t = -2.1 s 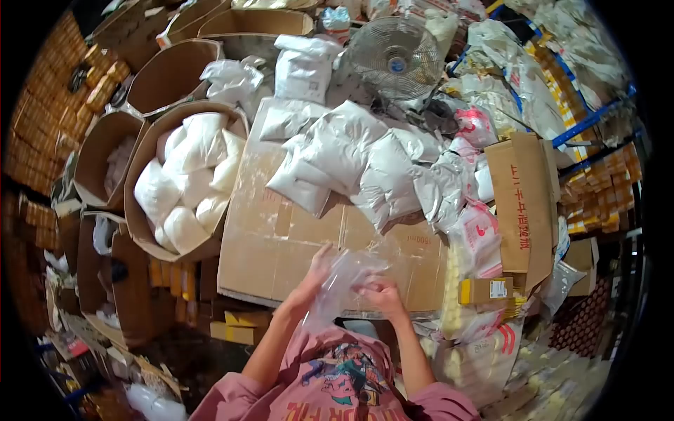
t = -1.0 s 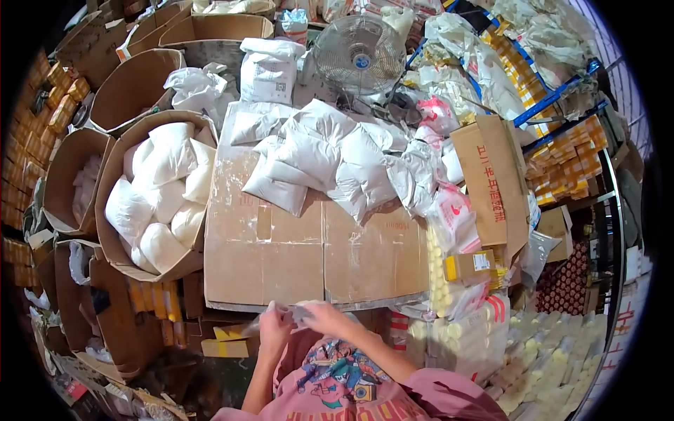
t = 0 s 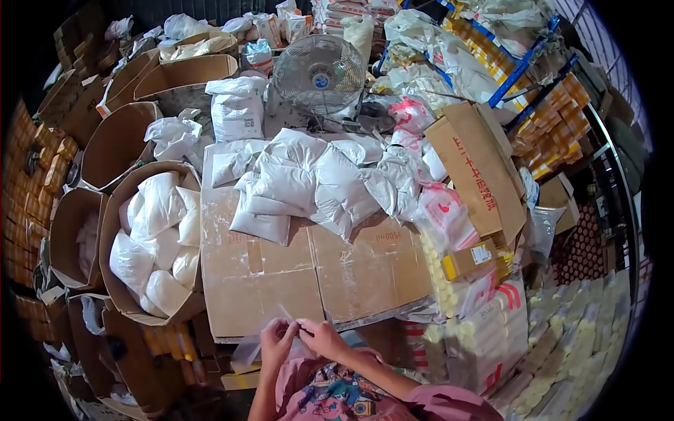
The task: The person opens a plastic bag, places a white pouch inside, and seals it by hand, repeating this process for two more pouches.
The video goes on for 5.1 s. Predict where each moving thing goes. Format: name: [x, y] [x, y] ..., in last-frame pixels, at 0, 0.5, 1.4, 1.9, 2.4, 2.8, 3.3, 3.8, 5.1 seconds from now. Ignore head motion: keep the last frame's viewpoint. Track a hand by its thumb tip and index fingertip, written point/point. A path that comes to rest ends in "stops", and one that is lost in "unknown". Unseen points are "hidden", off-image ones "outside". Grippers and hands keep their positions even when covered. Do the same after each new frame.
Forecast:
clear plastic zip bag: [263, 342] [253, 336] [250, 344] [251, 348] [254, 350] [253, 353] [254, 356] [261, 356] [292, 337]
left hand: [295, 324]/[293, 327] [283, 313]/[284, 312] [272, 319]/[274, 320] [274, 323]/[276, 320] [278, 324]/[280, 323] [280, 325]/[282, 324] [277, 326]/[280, 328] [280, 327]/[281, 329] [307, 336]/[307, 332]
right hand: [299, 331]/[297, 320] [290, 319]/[289, 308] [284, 330]/[279, 318] [282, 331]/[280, 322] [286, 332]/[283, 324] [289, 333]/[286, 323] [286, 334]/[282, 327] [287, 331]/[285, 329] [309, 327]/[313, 327]

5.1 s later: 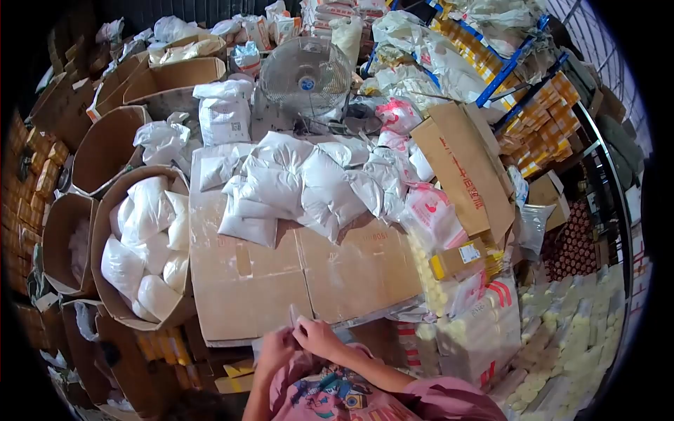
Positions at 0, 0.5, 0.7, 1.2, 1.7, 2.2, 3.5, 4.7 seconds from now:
clear plastic zip bag: [280, 339] [279, 349] [280, 344] [307, 329] [303, 299] [299, 318] [281, 365] [337, 351]
left hand: [294, 337]/[295, 333] [300, 341]/[297, 341] [297, 338]/[294, 339] [288, 328]/[284, 328] [293, 302]/[287, 297] [286, 314]/[277, 307] [265, 345]/[269, 342] [312, 333]/[312, 332]
right hand: [296, 329]/[301, 329] [301, 337]/[305, 336] [307, 336]/[313, 336] [337, 315]/[340, 312] [309, 301]/[316, 293] [309, 323]/[304, 312] [326, 360]/[328, 351] [352, 327]/[354, 327]

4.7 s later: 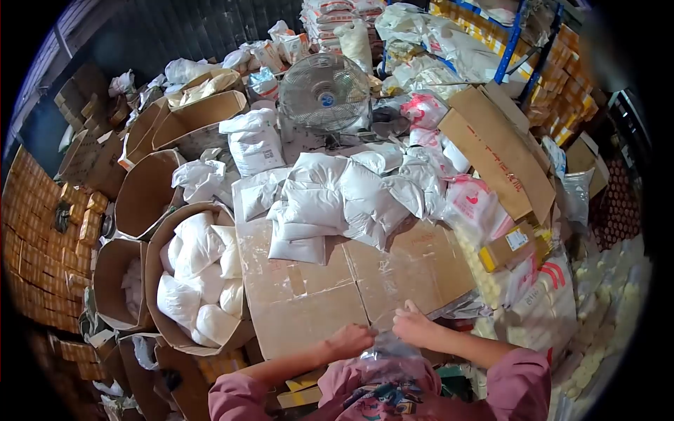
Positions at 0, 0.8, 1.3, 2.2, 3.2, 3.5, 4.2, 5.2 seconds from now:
clear plastic zip bag: [390, 358] [394, 383] [393, 359] [359, 223] [368, 285] [387, 316] [399, 331] [400, 323]
white powder pouch: [313, 206] [313, 206] [313, 206] [316, 203] [353, 256] [379, 283] [398, 303] [393, 308]
left hand: [365, 343]/[364, 343] [349, 395]/[354, 389] [329, 365]/[330, 358] [340, 228]/[342, 229] [340, 288]/[347, 296] [365, 313]/[370, 317] [378, 325]/[382, 331] [373, 326]/[377, 337]
right hand: [402, 334]/[405, 333] [431, 376]/[427, 372] [417, 336]/[423, 326] [344, 194]/[347, 196] [382, 261]/[383, 272] [397, 284]/[397, 294] [414, 312]/[412, 321] [415, 306]/[417, 311]

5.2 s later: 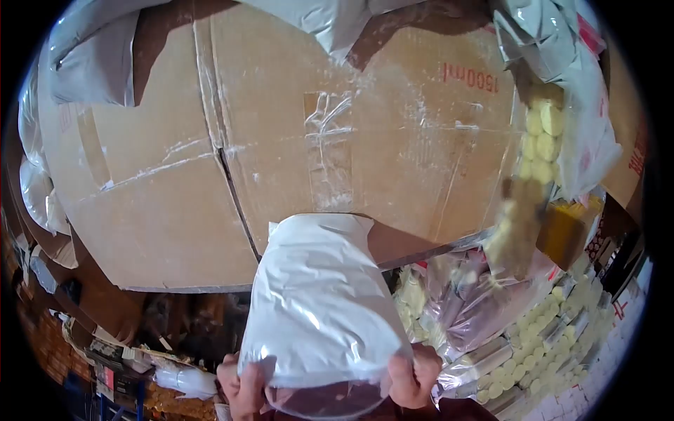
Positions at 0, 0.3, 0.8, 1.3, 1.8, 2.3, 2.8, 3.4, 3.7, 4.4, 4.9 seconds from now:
clear plastic zip bag: [326, 398] [322, 394] [318, 394] [309, 388] [316, 397] [315, 398] [320, 412] [326, 410] [334, 405] [325, 405] [306, 372]
white powder pouch: [321, 303] [294, 277] [279, 276] [278, 263] [292, 273] [287, 269] [300, 286] [316, 284] [317, 281] [308, 280] [303, 247]
left hand: [250, 358]/[264, 373] [257, 356]/[261, 360] [292, 364]/[296, 354] [295, 346]/[290, 335] [280, 364]/[266, 341] [313, 348]/[299, 327] [304, 385]/[259, 366] [291, 378]/[279, 362] [273, 371]/[259, 355] [255, 370]/[242, 358] [245, 329]/[237, 322]
right hand: [388, 357]/[385, 366] [379, 344]/[373, 352] [331, 376]/[332, 343] [304, 356]/[303, 332] [348, 366]/[345, 347] [339, 358]/[343, 332] [355, 373]/[371, 343] [341, 371]/[351, 345] [372, 369]/[392, 342] [388, 351]/[411, 339] [356, 326]/[347, 330]

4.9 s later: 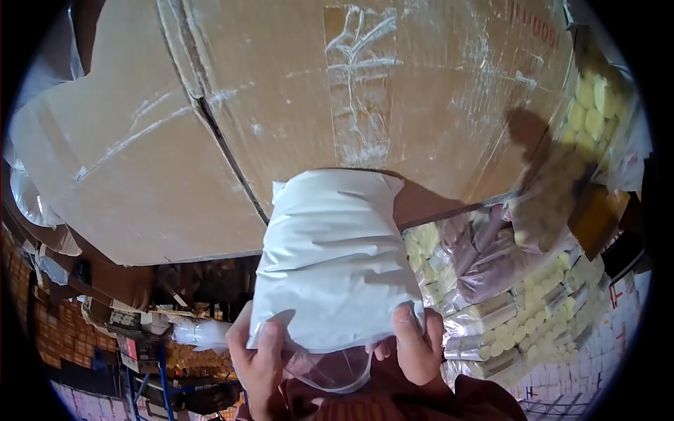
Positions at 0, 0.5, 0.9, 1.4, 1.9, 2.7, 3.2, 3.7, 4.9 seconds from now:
clear plastic zip bag: [332, 368] [310, 380] [345, 377] [343, 376] [331, 362] [313, 346] [335, 341] [341, 326] [350, 349]
white powder pouch: [337, 263] [337, 269] [339, 272] [340, 287] [330, 264] [324, 272] [335, 269] [341, 266] [349, 355]
left hand: [259, 320]/[249, 307] [226, 316]/[250, 318] [287, 400]/[295, 377] [287, 383]/[270, 378] [254, 326]/[248, 332] [262, 276]/[247, 282] [286, 278]/[278, 290] [284, 274]/[271, 280] [297, 387]/[303, 370]
right hand: [388, 316]/[377, 319] [362, 404]/[347, 389] [417, 342]/[425, 337] [413, 322]/[413, 320] [396, 290]/[386, 279] [375, 288]/[377, 290] [390, 277]/[372, 273] [387, 280]/[395, 277] [393, 353]/[380, 350]

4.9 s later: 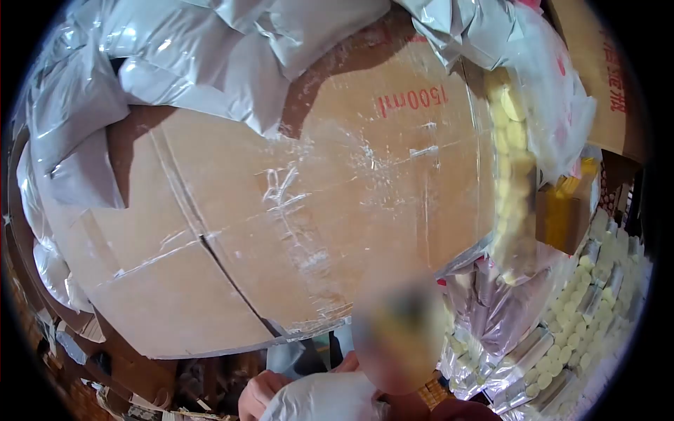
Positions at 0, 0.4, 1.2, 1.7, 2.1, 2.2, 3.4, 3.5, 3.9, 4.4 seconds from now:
clear plastic zip bag: [321, 395] [260, 382] outside hidden hidden hidden hidden outside [312, 390] [301, 398]
white powder pouch: [321, 400] outside outside hidden hidden hidden hidden outside [305, 385] [291, 392]
left hand: outside/[284, 411] [239, 409]/[236, 397] outside unknown
right hand: [363, 398]/[351, 397] [353, 416]/[353, 418] outside unknown

